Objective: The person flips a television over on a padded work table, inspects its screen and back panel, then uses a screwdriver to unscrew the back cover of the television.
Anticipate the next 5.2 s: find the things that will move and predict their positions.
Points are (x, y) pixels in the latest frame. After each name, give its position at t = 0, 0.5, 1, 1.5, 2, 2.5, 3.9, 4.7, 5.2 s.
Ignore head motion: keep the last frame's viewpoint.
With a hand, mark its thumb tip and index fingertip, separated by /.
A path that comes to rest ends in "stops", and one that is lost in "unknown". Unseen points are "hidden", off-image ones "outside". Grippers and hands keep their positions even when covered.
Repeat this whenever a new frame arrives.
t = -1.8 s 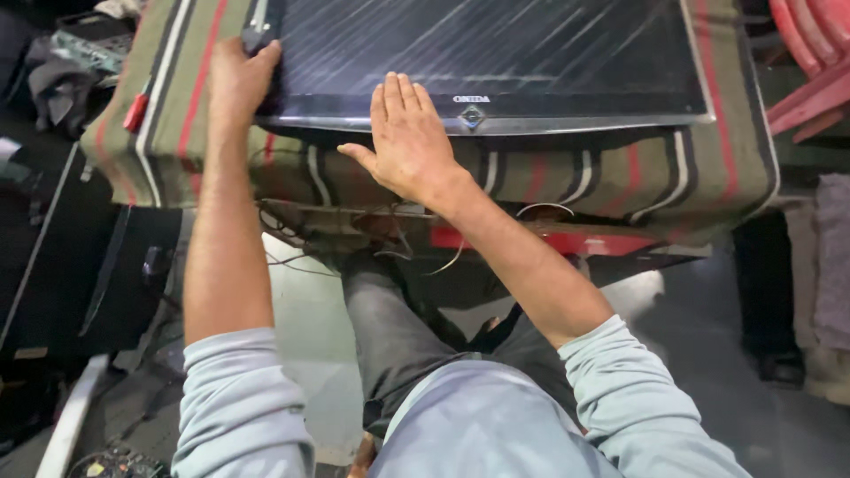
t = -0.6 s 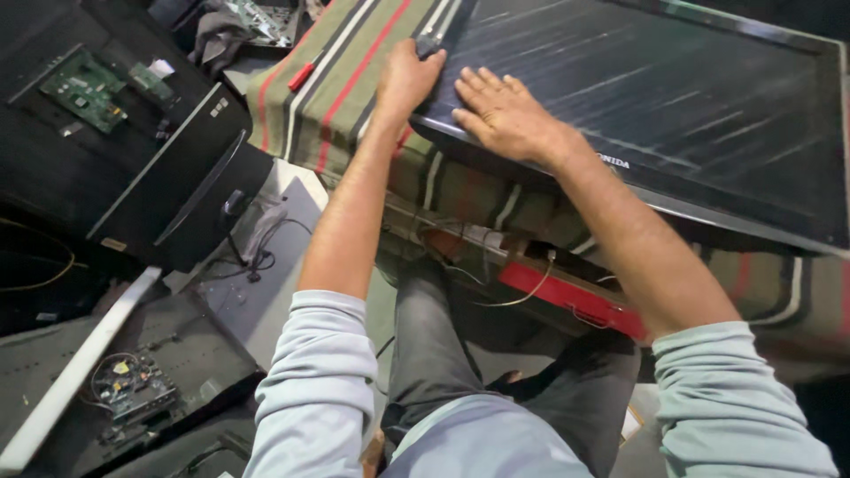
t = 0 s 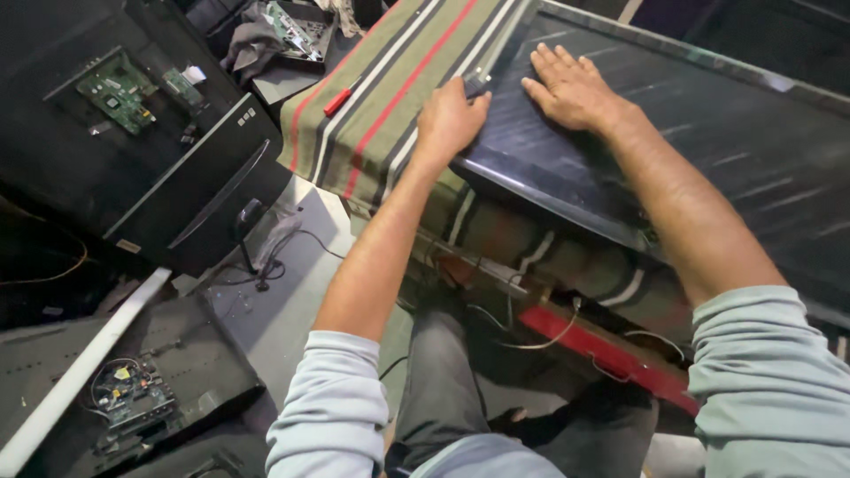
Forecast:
black flat-screen television: (691, 153) (692, 161) (688, 151) (678, 142) (664, 145) (633, 143) (604, 150) (600, 150) (614, 147)
black power cord with plug: (474, 86) (476, 98) (473, 92) (464, 86) (459, 81) (439, 76) (414, 66) (394, 58) hidden
left hand: (488, 93)/(465, 95) (490, 107)/(466, 112) (486, 101)/(463, 104) (476, 94)/(455, 94) (473, 88)/(449, 88) (455, 83)/(428, 84) (439, 69)/(410, 62) (424, 50)/(400, 45) (400, 61)/(407, 84)
right hand: (527, 87)/(535, 52) (529, 53)/(544, 22) (502, 121)/(507, 79) (530, 134)/(528, 98) (744, 155)/(775, 127) (772, 225)/(810, 200) (813, 229)/(813, 224) (748, 275)/(769, 260) (771, 277)/(792, 257)

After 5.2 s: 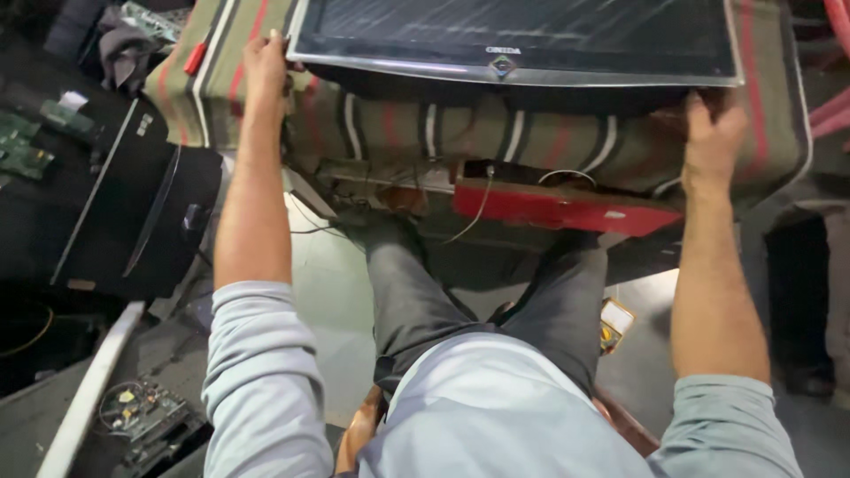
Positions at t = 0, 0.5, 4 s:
black flat-screen television: (511, 24) (525, 12) outside
left hand: (277, 11)/(294, 33) (271, 2)/(287, 1) outside
right hand: (693, 99)/(706, 74) (758, 85)/(737, 72) outside

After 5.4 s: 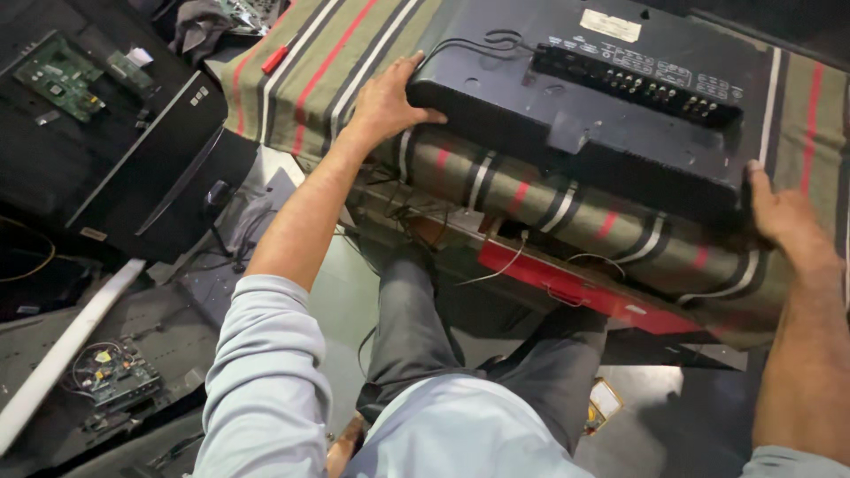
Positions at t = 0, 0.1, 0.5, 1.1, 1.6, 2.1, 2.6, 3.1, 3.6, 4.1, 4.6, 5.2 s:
black power cord with plug: (465, 44) (465, 44) (465, 44) (471, 62) (470, 45) (455, 60) (498, 113) stops
left hand: (441, 119)/(418, 48) (441, 120)/(419, 49) (444, 119)/(412, 60) (423, 100)/(426, 94) (421, 70)/(439, 80) (397, 97)/(385, 104) (381, 58)/(376, 78) (383, 65)/(375, 86) stops
right hand: (750, 169)/(763, 219) (746, 166)/(768, 205) (709, 142)/(715, 155) (716, 149)/(711, 156) (714, 148)/(709, 157) (636, 90)/(648, 92) (616, 70)/(627, 73) (619, 60)/(624, 60) (575, 53)/(582, 37) (584, 56)/(595, 50) (616, 73)/(621, 65) (598, 77)/(590, 55)

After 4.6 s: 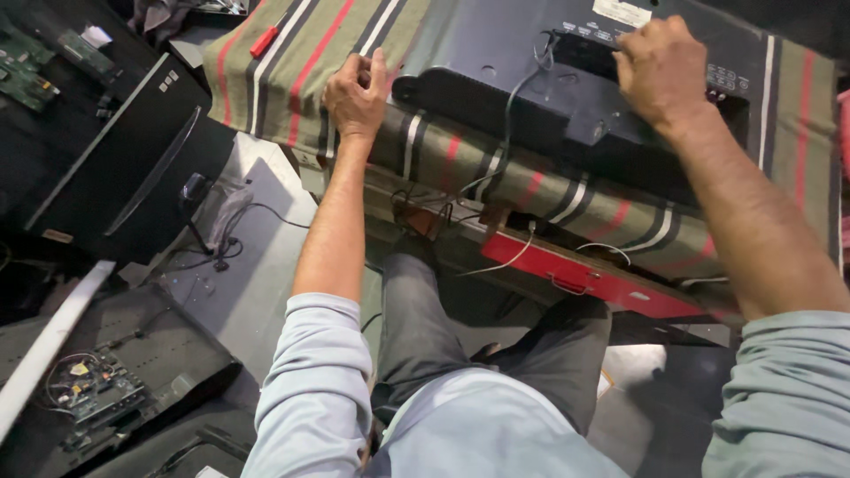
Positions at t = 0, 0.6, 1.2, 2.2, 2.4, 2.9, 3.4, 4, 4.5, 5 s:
left hand: (381, 49)/(372, 72) (380, 51)/(371, 72) (389, 59)/(377, 79) (418, 134)/(414, 134) (453, 167)/(448, 164) (460, 181)/(451, 173) (459, 105)/(447, 90) (511, 53)/(492, 12) (490, 50)/(463, 6) unknown
right hand: (619, 61)/(625, 54) (602, 66)/(593, 43) (587, 70)/(593, 32) (641, 17)/(627, 39) (653, 14)/(633, 40) (646, 29)/(637, 42) (689, 82)/(687, 89) (760, 102)/(748, 120) unknown

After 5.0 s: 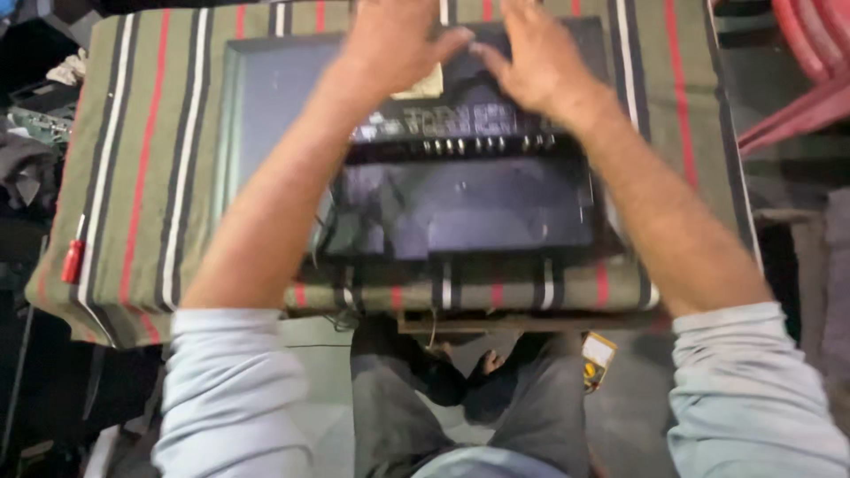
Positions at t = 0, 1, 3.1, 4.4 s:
right hand: (481, 56)/(502, 5) (498, 133)/(502, 91) outside outside

